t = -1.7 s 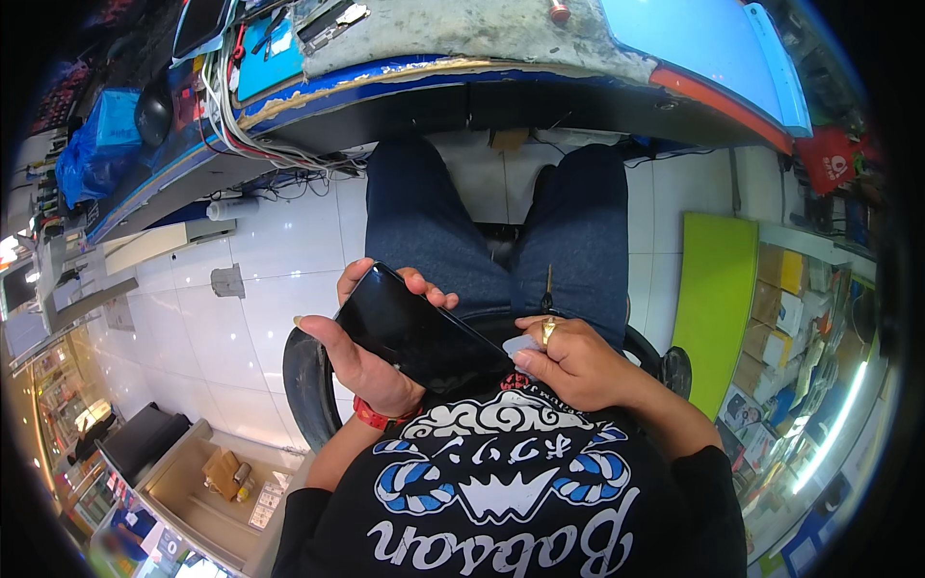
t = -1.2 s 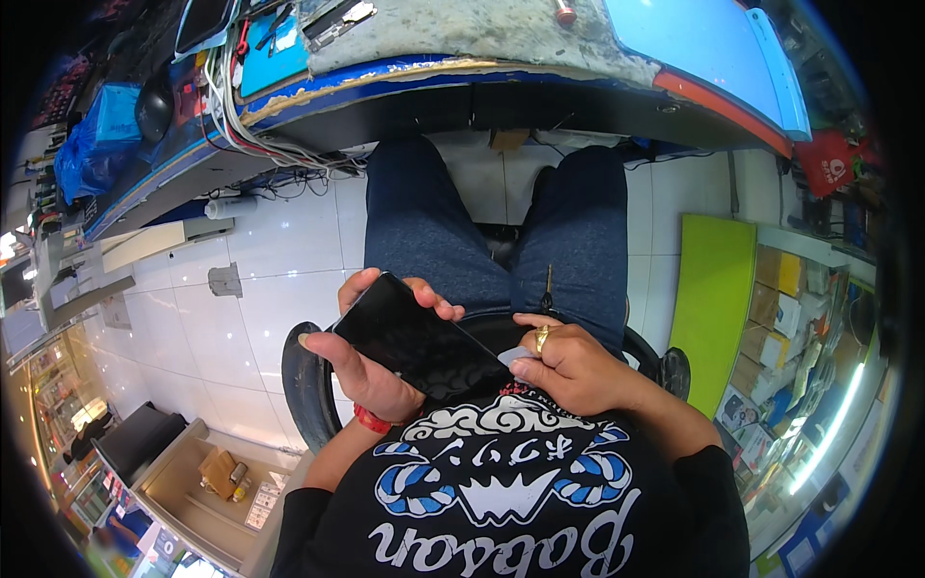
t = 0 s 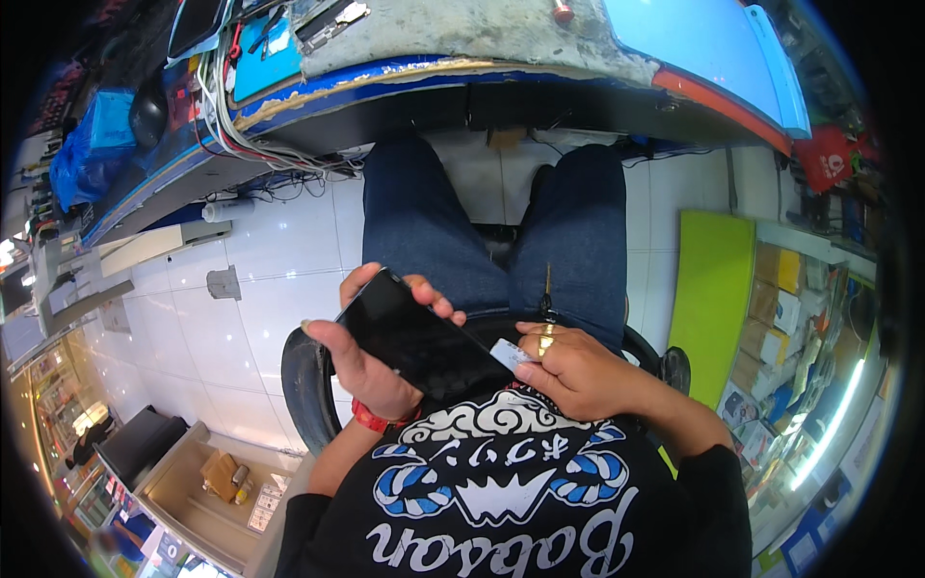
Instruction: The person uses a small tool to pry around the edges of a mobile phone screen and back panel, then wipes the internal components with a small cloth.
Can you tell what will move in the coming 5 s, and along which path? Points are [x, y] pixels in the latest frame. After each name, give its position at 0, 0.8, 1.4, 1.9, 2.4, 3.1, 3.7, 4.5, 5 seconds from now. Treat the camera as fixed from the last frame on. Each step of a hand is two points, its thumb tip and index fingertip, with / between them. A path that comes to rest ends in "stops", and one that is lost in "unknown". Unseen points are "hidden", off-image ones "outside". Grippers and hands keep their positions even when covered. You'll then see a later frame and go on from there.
black smartphone: [419, 341] [416, 342] [417, 354] [405, 335] [409, 331] [419, 341] [409, 340] [412, 339] [404, 328]
small white pry card: [510, 355] [512, 366] [506, 375] [508, 353] [509, 352] [505, 360] [511, 363] [508, 355] [509, 344]
left hand: [301, 327]/[374, 261] [296, 330]/[369, 259] [297, 350]/[373, 275] [282, 325]/[350, 256] [289, 317]/[360, 248] [299, 342]/[369, 266] [285, 339]/[351, 262] [295, 357]/[361, 263] [276, 323]/[337, 245]
right hand: [517, 369]/[531, 372] [521, 376]/[528, 381] [513, 389]/[526, 390] [526, 368]/[535, 374] [526, 364]/[534, 372] [520, 375]/[529, 380] [523, 379]/[533, 382] [517, 368]/[525, 376] [522, 365]/[531, 376]

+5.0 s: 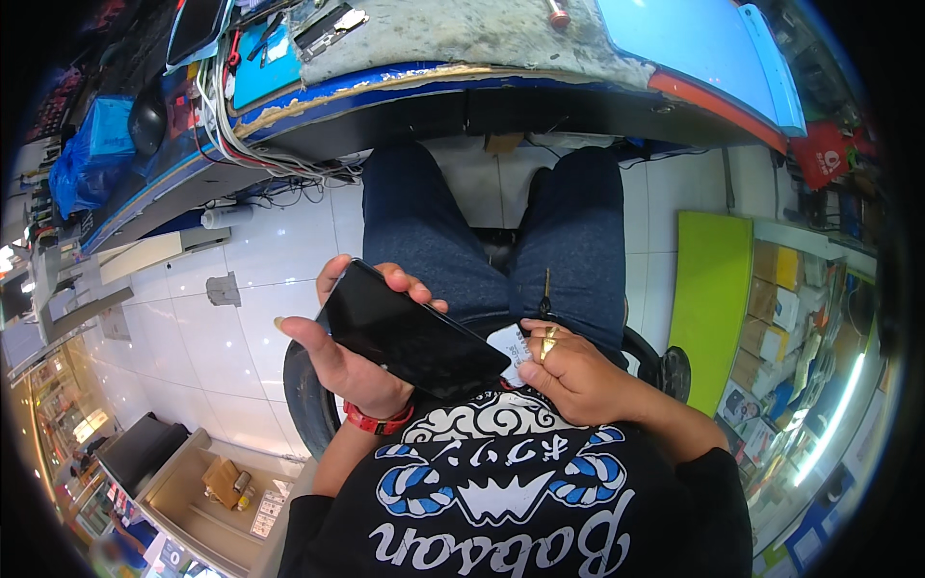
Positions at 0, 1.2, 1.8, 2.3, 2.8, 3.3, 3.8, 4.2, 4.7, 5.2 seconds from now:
black smartphone: [406, 334] [418, 321] [421, 319] [424, 311] [430, 299] [430, 295] [429, 296] [425, 281] [442, 270] [446, 264]
small white pry card: [510, 348] [507, 336] [513, 339] [514, 337] [518, 363] [511, 359] [511, 368] [509, 353] stops
left hand: [279, 330]/[338, 252] [296, 326]/[360, 245] [297, 314]/[366, 234] [296, 314]/[366, 227] [294, 275]/[383, 206] [306, 291]/[380, 205] [298, 288]/[374, 206] [289, 265]/[364, 191] [315, 266]/[379, 181] [326, 246]/[387, 170]
right hand: [523, 368]/[532, 379] [511, 369]/[532, 378] [513, 371]/[530, 384] [513, 361]/[530, 373] [521, 357]/[536, 366] [513, 349]/[530, 366] [510, 361]/[516, 374] [515, 349]/[516, 362] [505, 349]/[510, 364] [503, 348]/[508, 366]

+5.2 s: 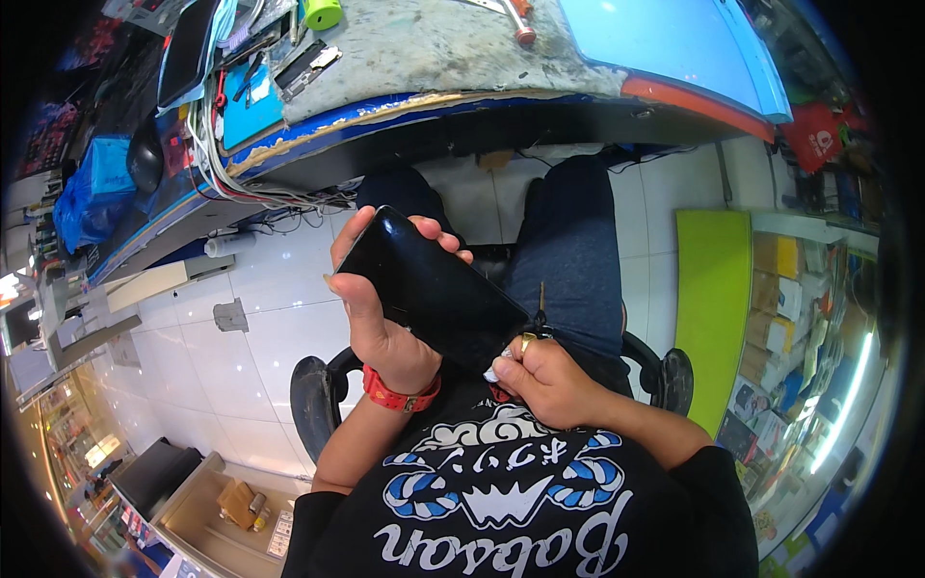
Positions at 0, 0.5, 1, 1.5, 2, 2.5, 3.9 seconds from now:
black smartphone: [429, 290] [426, 288] [406, 285] [453, 269] [557, 348] [562, 378] [556, 379]
small white pry card: [497, 367] [496, 356] [488, 347] [574, 253] [576, 267] [591, 317] [581, 321]
left hand: [317, 280]/[369, 204] [312, 276]/[357, 207] [283, 292]/[310, 211] [271, 369]/[372, 226] [498, 338]/[538, 315] [523, 304]/[596, 332] [524, 324]/[587, 340]
right hand: [497, 364]/[504, 381] [495, 357]/[506, 383] [484, 349]/[481, 375] [574, 269]/[564, 295] [613, 275]/[626, 281] [629, 321]/[643, 327] [613, 341]/[615, 354]

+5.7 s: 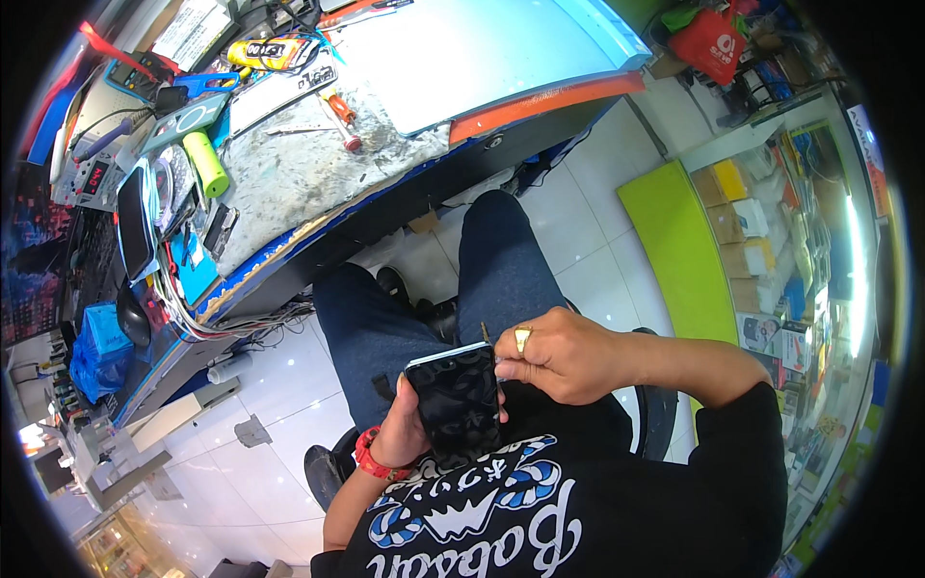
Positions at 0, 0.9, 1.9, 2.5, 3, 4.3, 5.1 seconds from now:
black smartphone: [458, 405] [461, 416] [454, 417] [459, 421] [446, 411] [453, 415] [415, 380]
small white pry card: [496, 354] hidden [500, 379] [504, 389] [504, 382] [500, 387] [506, 270]
left hand: [390, 375]/[488, 363] [404, 393]/[495, 382] [392, 394]/[488, 384] [398, 399]/[493, 384] [371, 387]/[481, 378] [382, 388]/[487, 382] [359, 377]/[439, 334]
right hand: [504, 374]/[511, 370] [516, 395]/[530, 384] [506, 394]/[516, 389] [513, 400]/[524, 390] [508, 390]/[509, 381] [510, 399]/[523, 391] [508, 273]/[501, 272]

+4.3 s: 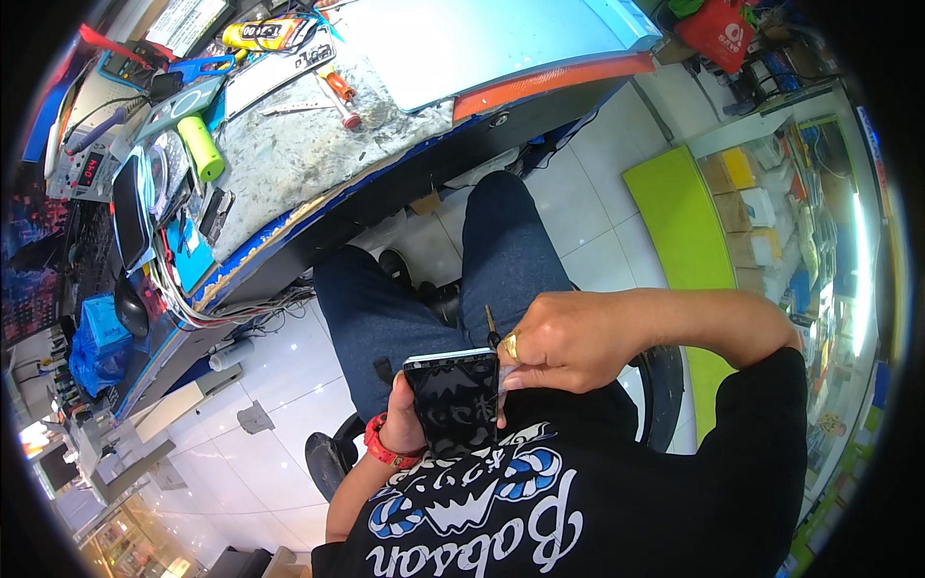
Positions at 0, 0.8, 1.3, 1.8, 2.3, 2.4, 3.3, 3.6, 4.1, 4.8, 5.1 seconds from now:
black smartphone: [455, 403] [417, 367] [394, 316] [383, 316] [379, 315] [378, 316] [391, 295] [381, 301] [369, 313] stops
small white pry card: [504, 374] [511, 252] [473, 323] [462, 326] [462, 329] [461, 328] [461, 299] [452, 314] [463, 318] [469, 344] [472, 345]
left hand: [382, 376]/[491, 368] [358, 365]/[441, 319] [353, 311]/[396, 272] [367, 324]/[380, 280] [356, 326]/[372, 279] [354, 324]/[370, 281] [433, 344]/[374, 266] [426, 352]/[373, 269] [407, 340]/[369, 274] [404, 343]/[377, 272] [405, 347]/[383, 274]
right hand: [515, 388]/[528, 379] [513, 255]/[506, 254] [460, 373]/[462, 329] [455, 373]/[453, 331] [461, 365]/[454, 337] [461, 362]/[454, 334] [468, 339]/[452, 318] [462, 352]/[440, 333] [460, 365]/[443, 329] [465, 370]/[446, 353] [462, 370]/[448, 354]

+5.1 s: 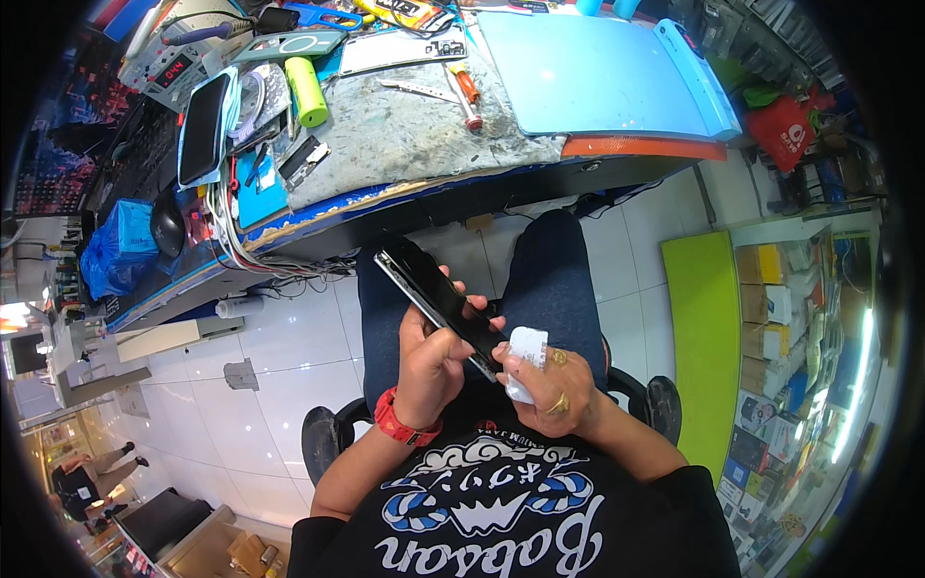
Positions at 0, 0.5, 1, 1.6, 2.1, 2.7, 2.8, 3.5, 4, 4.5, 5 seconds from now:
black smartphone: [438, 306] [444, 313] [455, 314] [432, 294] [423, 281] [441, 294] [416, 297] [399, 318] [365, 315] [330, 317] [319, 323]
small white pry card: [526, 358] [535, 344] [536, 341] [532, 301] [524, 284] [537, 300] [517, 311] [495, 351] [450, 223] [410, 142] [410, 142]
thin metal craft knife: [419, 90] [419, 90] [419, 90] [419, 90] [419, 90] [419, 90] [419, 90] [419, 90] [419, 90] [406, 82] [404, 62]
left hand: [460, 345]/[454, 271] [455, 334]/[466, 289] [463, 331]/[476, 299] [458, 303]/[461, 301] [445, 290]/[448, 284] [470, 307]/[464, 290] [450, 313]/[440, 283] [401, 331]/[411, 300] [381, 331]/[368, 298] [351, 333]/[328, 296] [338, 336]/[324, 298]
right hand: [504, 381]/[509, 360] [507, 372]/[519, 344] [509, 369]/[520, 340] [514, 335]/[505, 309] [497, 322]/[493, 291] [522, 340]/[515, 307] [499, 341]/[484, 316] [500, 362]/[494, 342] [483, 239]/[465, 217] [432, 82]/[426, 77] [431, 73]/[421, 60]

